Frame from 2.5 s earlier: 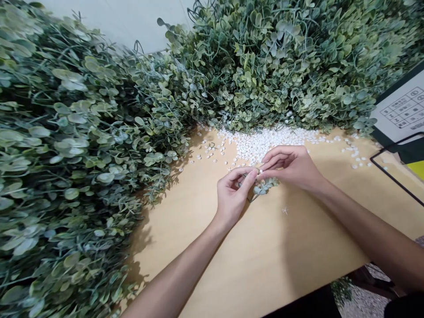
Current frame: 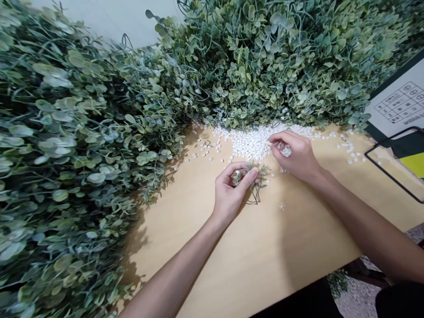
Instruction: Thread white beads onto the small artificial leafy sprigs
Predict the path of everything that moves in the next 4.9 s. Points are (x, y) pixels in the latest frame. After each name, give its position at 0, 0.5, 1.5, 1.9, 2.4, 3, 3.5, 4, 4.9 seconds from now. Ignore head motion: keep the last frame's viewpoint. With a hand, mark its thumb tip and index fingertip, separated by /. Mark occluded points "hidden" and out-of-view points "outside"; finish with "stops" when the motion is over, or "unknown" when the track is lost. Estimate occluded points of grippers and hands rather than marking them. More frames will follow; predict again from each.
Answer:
small leafy sprig: (252, 178) (251, 178) (247, 176) (245, 176) (243, 178) stops
white bead: hidden hidden (258, 157) (257, 160) (257, 163) (257, 166) (256, 167) (255, 169) (255, 171)
left hand: (257, 172)/(250, 168) (254, 169)/(251, 167) (250, 166)/(249, 172) (252, 165)/(251, 171) (253, 170)/(252, 175) stops
right hand: (275, 146)/(268, 144) (275, 148)/(265, 147) (260, 162)/(263, 148) (259, 167)/(262, 149) (260, 169)/(260, 150) (259, 173)/(257, 153) (258, 172)/(256, 154) (258, 175)/(258, 156) (257, 181)/(260, 162)

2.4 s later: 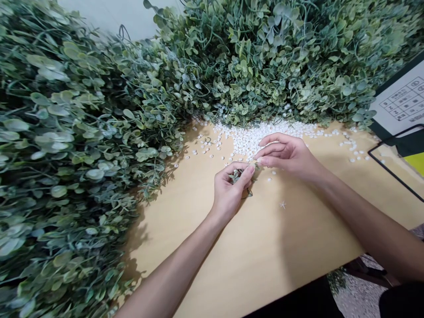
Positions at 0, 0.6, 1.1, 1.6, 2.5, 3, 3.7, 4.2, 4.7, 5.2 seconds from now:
white bead: (258, 161) (258, 164) (257, 164) (256, 166) (256, 168) (255, 169) (257, 171) (256, 171) hidden hidden
left hand: (254, 167)/(253, 172) (254, 167)/(252, 173) (255, 167)/(253, 173) (253, 166)/(251, 173) (253, 168)/(251, 175) (254, 168)/(252, 175) (255, 170)/(254, 176) (254, 169)/(253, 175) (254, 168)/(246, 167) (248, 165)/(235, 165)
right hand: (261, 167)/(261, 147) (260, 170)/(259, 151) (259, 170)/(258, 151) (259, 173)/(259, 153) (258, 178)/(261, 159) (256, 178)/(261, 160) (257, 181)/(262, 167) (257, 181)/(261, 165) (277, 146)/(270, 143) (277, 147)/(270, 146)

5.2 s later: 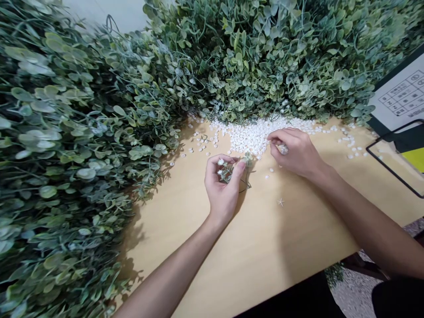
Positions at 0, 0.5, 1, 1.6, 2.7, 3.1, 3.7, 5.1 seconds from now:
white bead: hidden (260, 151) (257, 153) (256, 154) (256, 158) (257, 158) (255, 162) (254, 162)
left hand: (245, 163)/(232, 163) (258, 170)/(227, 168) (251, 167)/(234, 169) (253, 166)/(248, 166) unknown
right hand: (275, 144)/(267, 143) (259, 153)/(265, 143) (257, 155)/(262, 147) (258, 156)/(260, 147) (257, 160)/(258, 150) (258, 160)/(259, 151) (255, 165)/(257, 155) (254, 169)/(258, 158)

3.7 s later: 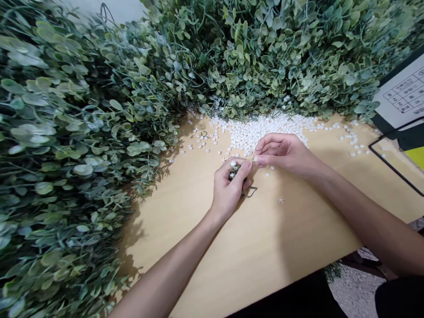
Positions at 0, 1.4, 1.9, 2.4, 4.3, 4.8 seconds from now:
left hand: (252, 162)/(251, 173) (254, 162)/(254, 172) (252, 162)/(252, 172) (250, 161)/(251, 171) (261, 168)/(257, 160) unknown
right hand: (256, 162)/(257, 152) (255, 166)/(259, 155) (253, 167)/(258, 159) (250, 167)/(257, 160) (157, 179)/(142, 186) (116, 156)/(102, 162)

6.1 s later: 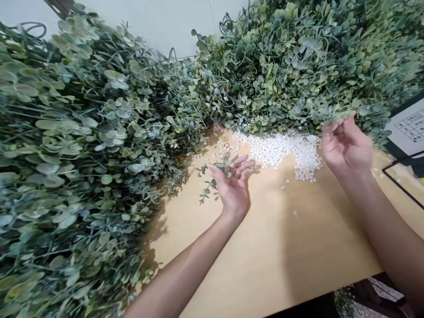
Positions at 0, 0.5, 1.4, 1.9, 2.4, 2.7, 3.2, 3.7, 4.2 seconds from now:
small leafy sprig: (214, 179) (214, 190) stops
small leafy sprig: (337, 117) (298, 140) (265, 176) (264, 173) (276, 179) (278, 176) (269, 168) (263, 164) (261, 164)
left hand: (210, 163)/(233, 156) (239, 162)/(243, 149) (276, 176)/(270, 170) (284, 185)/(268, 160) (288, 195)/(275, 160) (289, 194)/(266, 154) (269, 171)/(257, 154) (270, 175)/(257, 158) (277, 181)/(249, 153)
right hand: (339, 118)/(349, 113) (318, 136)/(322, 129) (287, 154)/(283, 150) (290, 151)/(284, 151) (286, 154)/(290, 144) (282, 162)/(284, 147) (284, 152)/(290, 145) (275, 173)/(276, 163) (275, 175)/(276, 165)

